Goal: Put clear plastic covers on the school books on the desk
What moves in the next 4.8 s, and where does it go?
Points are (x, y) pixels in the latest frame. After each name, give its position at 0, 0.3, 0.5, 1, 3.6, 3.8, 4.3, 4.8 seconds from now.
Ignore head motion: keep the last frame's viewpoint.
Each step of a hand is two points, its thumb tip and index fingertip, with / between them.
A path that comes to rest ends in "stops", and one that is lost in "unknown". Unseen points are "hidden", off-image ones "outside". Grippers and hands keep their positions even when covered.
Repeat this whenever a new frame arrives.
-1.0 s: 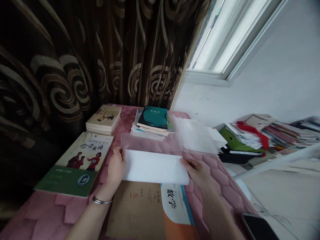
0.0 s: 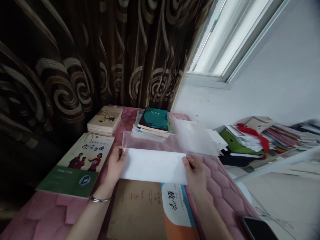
math textbook: (153, 191) (152, 190) (152, 191) (152, 190) (152, 185) stops

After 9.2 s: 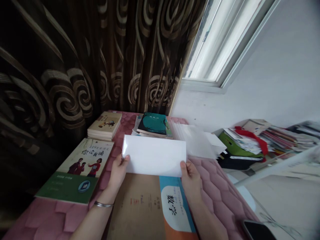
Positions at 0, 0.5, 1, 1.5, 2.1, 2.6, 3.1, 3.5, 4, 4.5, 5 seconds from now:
math textbook: (151, 185) (151, 184) (152, 184) (151, 183) (149, 181) (150, 184) (148, 195) (149, 195) (149, 196) (149, 195) (148, 193)
clear plastic book cover: (154, 154) (154, 154) (153, 156) (150, 158) (149, 158) (148, 158) (148, 169) (149, 167) stops
left hand: (129, 156)/(129, 158) (129, 156)/(129, 157) (128, 155)/(128, 158) (130, 160)/(125, 154) (163, 211)/(163, 198) (162, 237)/(164, 222) outside (145, 184)/(143, 168) (144, 183)/(141, 168) (140, 177)/(141, 170) (150, 171)/(148, 158)
right hand: (182, 162)/(183, 171) (182, 162)/(183, 170) (180, 162)/(180, 167) (175, 157)/(174, 163) (172, 157)/(171, 160) (172, 156)/(172, 160) (173, 165)/(172, 169) (174, 164)/(173, 166) (154, 178)/(153, 166) stops

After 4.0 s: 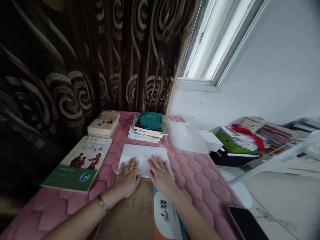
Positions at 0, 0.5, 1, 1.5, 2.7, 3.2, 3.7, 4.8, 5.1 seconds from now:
math textbook: (144, 187) (144, 186) (143, 184) (144, 183) (145, 183) (145, 183) (145, 183) (141, 181) (140, 181)
left hand: (140, 175)/(138, 162) (136, 169)/(137, 164) (146, 165)/(144, 153) (140, 160)/(141, 150) (143, 154)/(142, 147) (138, 154)/(138, 147) (136, 156)/(134, 148) (126, 167)/(125, 161) (126, 168)/(125, 162)
right hand: (149, 170)/(149, 160) (148, 171)/(148, 161) (149, 171)/(148, 161) (137, 152)/(140, 147) (154, 154)/(161, 149) (139, 153)/(141, 146) (153, 153)/(159, 147) (122, 145)/(128, 146) (121, 150)/(127, 151)

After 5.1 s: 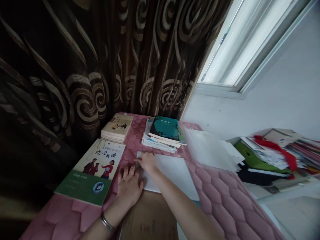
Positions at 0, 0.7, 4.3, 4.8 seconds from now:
left hand: (141, 179)/(139, 171) (140, 178)/(139, 168) (150, 160)/(153, 153) (151, 160)/(151, 153)
right hand: (134, 157)/(141, 158) (170, 168)/(167, 169) outside unknown

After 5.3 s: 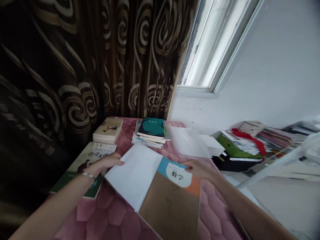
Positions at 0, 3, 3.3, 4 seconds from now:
math textbook: (155, 186) (169, 185) (168, 184) (151, 183)
clear plastic book cover: (138, 175) (169, 185) (168, 184) (151, 183)
left hand: (123, 164)/(121, 167) (178, 169)/(171, 158) (163, 169)/(160, 160) (135, 163)/(140, 155)
right hand: (187, 169)/(181, 167) (174, 160)/(167, 163) unknown

